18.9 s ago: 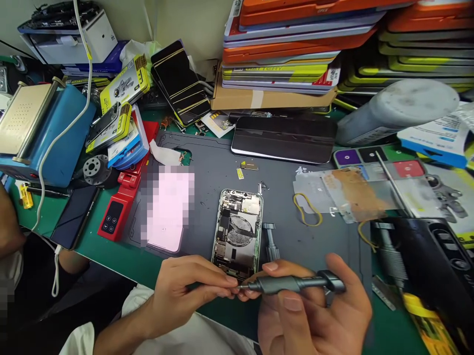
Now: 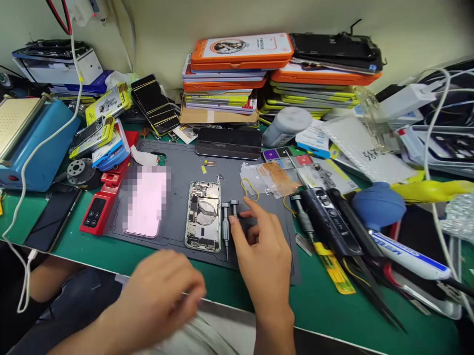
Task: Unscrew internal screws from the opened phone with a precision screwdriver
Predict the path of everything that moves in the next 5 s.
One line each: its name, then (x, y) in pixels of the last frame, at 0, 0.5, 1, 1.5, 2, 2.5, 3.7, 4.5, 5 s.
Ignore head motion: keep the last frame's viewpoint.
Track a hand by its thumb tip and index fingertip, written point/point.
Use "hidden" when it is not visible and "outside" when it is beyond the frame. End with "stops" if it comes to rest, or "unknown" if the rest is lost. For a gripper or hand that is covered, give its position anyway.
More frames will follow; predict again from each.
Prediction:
dark grey precision screwdriver: (235, 212) (232, 211) (236, 220) (268, 228) (265, 226) (275, 230) (200, 217) (184, 217) (189, 223)
left hand: (205, 285)/(202, 292) (191, 254)/(196, 238) (186, 250)/(196, 238) (187, 245)/(196, 229) (192, 211)/(195, 203) (192, 214)/(198, 202) (185, 250)/(194, 233) (187, 251)/(193, 235) (176, 234)/(180, 228)
right hand: (239, 216)/(242, 201) (234, 216)/(238, 201) (238, 222)/(247, 198) (273, 221)/(277, 207) (269, 220)/(272, 208) (273, 230)/(263, 227) (208, 223)/(223, 200) (195, 225)/(186, 205) (193, 230)/(205, 207)

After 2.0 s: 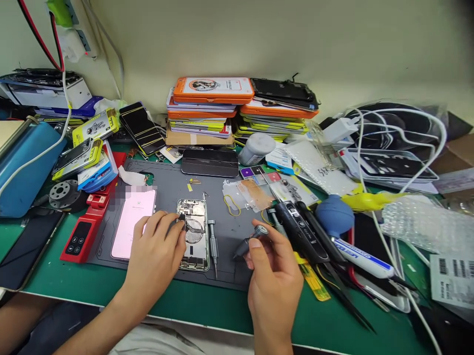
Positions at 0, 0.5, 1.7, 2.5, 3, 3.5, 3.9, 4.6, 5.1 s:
dark grey precision screwdriver: (248, 244) (257, 247) (201, 241) (186, 242) (190, 245) (209, 247) (201, 243) (191, 243) (197, 244)
left hand: (182, 231)/(185, 223) (181, 234)/(187, 222) (176, 273)/(184, 254) (178, 274)/(183, 256) (166, 256)/(171, 249) (170, 247)/(175, 247) (161, 257)/(162, 261) (157, 247)/(155, 250) (150, 237)/(147, 241)
right hand: (252, 237)/(253, 225) (255, 247)/(248, 244) (197, 244)/(209, 222) (184, 246)/(176, 227) (183, 252)/(193, 229) (202, 251)/(222, 228) (198, 247)/(207, 226) (192, 248)/(188, 228) (199, 250)/(198, 227)

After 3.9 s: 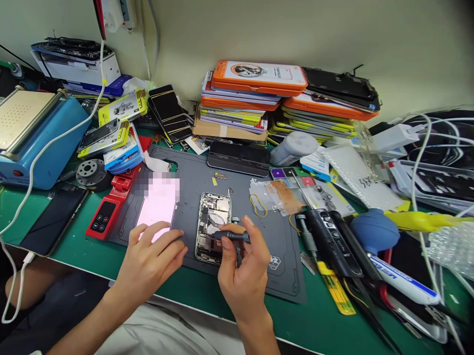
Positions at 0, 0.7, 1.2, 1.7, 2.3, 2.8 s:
dark grey precision screwdriver: (228, 236) (217, 235) (224, 236) (225, 237) (238, 238) (240, 239)
left hand: (183, 244)/(183, 248) (178, 234)/(174, 236) (171, 223)/(168, 227) (197, 239)/(201, 238) (200, 235)/(203, 235) (202, 233)/(199, 238)
right hand: (224, 240)/(246, 220) (219, 240)/(225, 219) (227, 243)/(236, 220) (223, 241)/(240, 222) (232, 241)/(260, 225) (232, 243)/(260, 226)

